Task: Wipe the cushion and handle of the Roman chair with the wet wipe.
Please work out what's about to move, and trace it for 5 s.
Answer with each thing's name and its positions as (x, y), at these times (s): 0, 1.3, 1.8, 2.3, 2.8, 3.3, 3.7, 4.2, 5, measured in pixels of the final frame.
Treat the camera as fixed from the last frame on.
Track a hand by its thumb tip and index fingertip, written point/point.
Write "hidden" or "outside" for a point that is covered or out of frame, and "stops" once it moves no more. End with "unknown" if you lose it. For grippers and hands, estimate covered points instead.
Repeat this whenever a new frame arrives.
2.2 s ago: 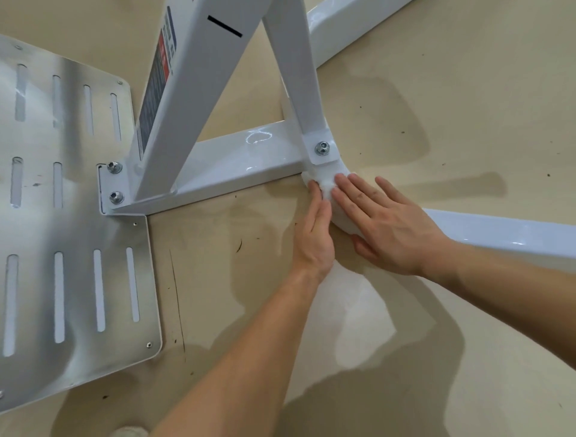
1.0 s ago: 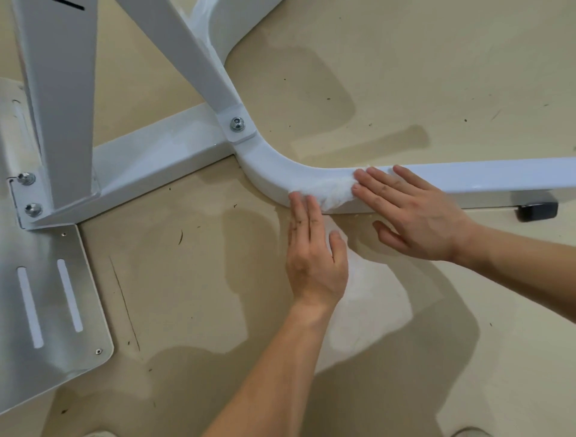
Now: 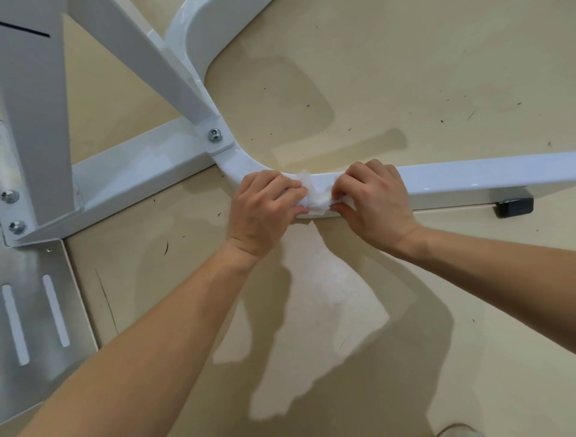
white wet wipe: (318, 192) (423, 179) (492, 182) (552, 178) (467, 182) (297, 199) (266, 183) (298, 179) (125, 190)
left hand: (303, 199)/(295, 192) (417, 195)/(411, 183) (465, 190)/(464, 183) (510, 188)/(525, 182) (444, 189)/(448, 185) (284, 200)/(282, 193) (242, 180)/(242, 168) (282, 202)/(285, 179) (84, 195)/(112, 189)
right hand: (337, 204)/(343, 195) (424, 190)/(441, 185) (501, 193)/(524, 184) (557, 188)/outside (491, 185)/(492, 182) (318, 206)/(317, 192) (291, 191)/(284, 172) (309, 196)/(313, 177) (158, 176)/(148, 188)

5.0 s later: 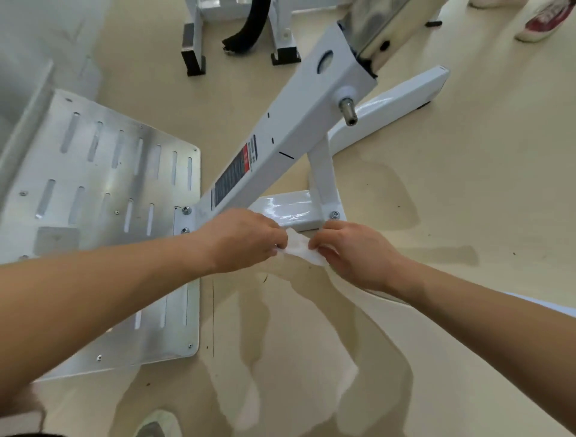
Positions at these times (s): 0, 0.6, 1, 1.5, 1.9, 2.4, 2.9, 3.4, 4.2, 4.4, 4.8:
white wet wipe: (300, 247) (165, 209) hidden hidden hidden hidden outside outside hidden hidden outside
left hand: (284, 245)/(290, 243) (123, 212)/(128, 217) unknown
right hand: (321, 245)/(309, 248) (207, 201)/(194, 205) unknown

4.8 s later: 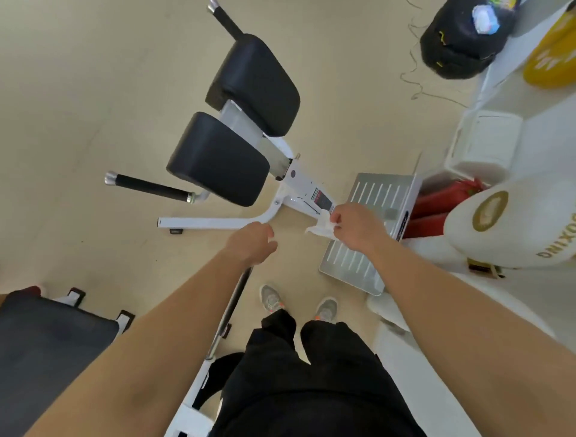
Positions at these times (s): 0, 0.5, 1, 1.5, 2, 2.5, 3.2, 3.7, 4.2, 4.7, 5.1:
white wet wipe: (322, 226) (333, 240) (322, 242) (306, 228) (278, 215) (269, 210) (274, 212) (278, 202) stops
left hand: (275, 241)/(272, 234) (308, 244)/(304, 239) (309, 243)/(304, 235) (302, 230)/(303, 225) (271, 218)/(273, 217) (273, 221)/(266, 211) (271, 214)/(270, 215) (275, 206)/(274, 201) (274, 200)/(276, 197) (276, 203)/(277, 200) (273, 206)/(273, 207)
right hand: (340, 226)/(331, 221) (345, 240)/(339, 237) (332, 243)/(327, 241) (313, 227)/(308, 224) (285, 213)/(282, 211) (279, 219)/(274, 208) (284, 212)/(280, 212) (282, 212)/(281, 202) (279, 216)/(278, 202) (282, 217)/(280, 204) (286, 218)/(279, 207)

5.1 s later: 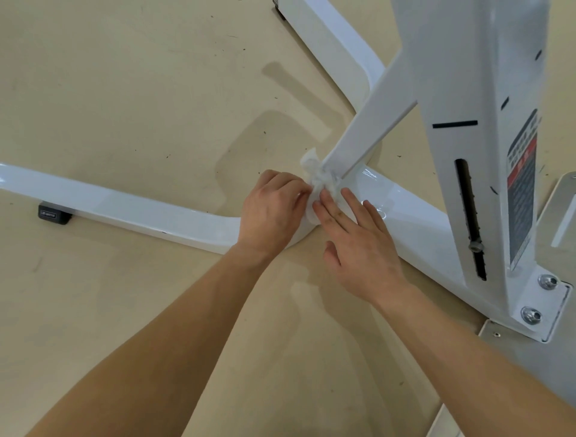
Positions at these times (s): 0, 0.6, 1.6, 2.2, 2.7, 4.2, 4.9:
white wet wipe: (320, 183) (318, 190) (327, 177) (329, 167) (333, 151) (368, 129) (379, 106)
left hand: (304, 189)/(302, 194) (301, 193)/(305, 186) (325, 171)/(323, 172) (320, 163)/(322, 166) (329, 149)/(332, 144) (359, 127)/(354, 123) (382, 120)/(372, 109)
right hand: (334, 243)/(320, 203) (335, 242)/(319, 207) (337, 229)/(331, 182) (342, 230)/(333, 184) (353, 212)/(342, 163) (391, 236)/(402, 159) (406, 242)/(416, 166)

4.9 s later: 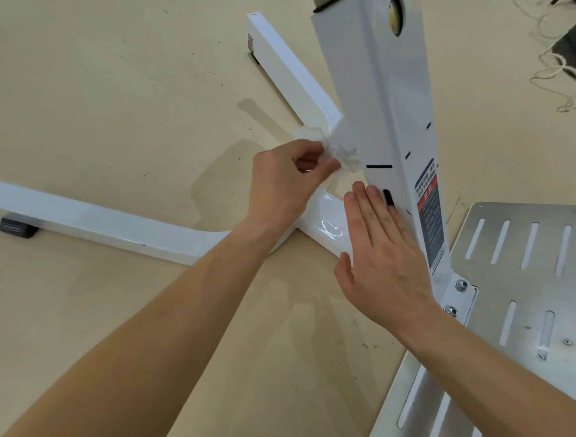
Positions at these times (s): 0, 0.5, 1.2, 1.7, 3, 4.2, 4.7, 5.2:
white wet wipe: (331, 150) (331, 158) (347, 52) outside outside (320, 21) (335, 40) (349, 81)
left hand: (333, 160)/(326, 151) (323, 155)/(322, 158) (325, 42)/(332, 39) (331, 1)/outside outside (333, 48)/(324, 36) (328, 45)/(324, 37) (347, 78)/(343, 76)
right hand: (353, 250)/(358, 193) (356, 248)/(360, 192) (390, 208)/(390, 158) (381, 80)/outside outside (385, 129)/(369, 37) (382, 120)/(362, 25) (396, 145)/(373, 66)

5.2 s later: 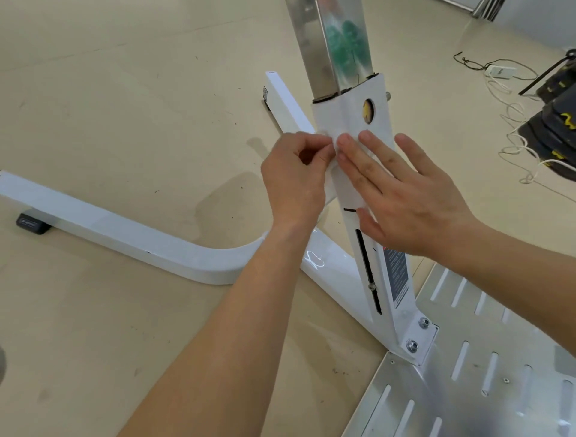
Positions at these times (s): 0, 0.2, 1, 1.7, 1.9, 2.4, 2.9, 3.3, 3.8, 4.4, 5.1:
white wet wipe: (333, 149) (340, 169) (347, 211) (350, 223) (354, 241) (361, 271) (368, 290) (367, 298) (364, 303) (372, 309) (374, 331)
left hand: (332, 146)/(329, 144) (338, 167)/(337, 166) (346, 204)/(346, 204) (345, 212)/(344, 212) (349, 229)/(347, 228) (356, 260)/(354, 260) (366, 280)/(361, 281) (360, 284)/(358, 284) (356, 288)/(354, 288) (365, 296)/(364, 296) (367, 313)/(365, 312)
right hand: (364, 196)/(349, 143) (366, 217)/(352, 164) (371, 253)/(358, 207) (376, 260)/(362, 217) (381, 276)/(364, 236) (390, 306)/(372, 267) (392, 331)/(382, 291) (393, 334)/(380, 296) (388, 339)/(372, 302) (400, 339)/(382, 306) (407, 364)/(386, 328)

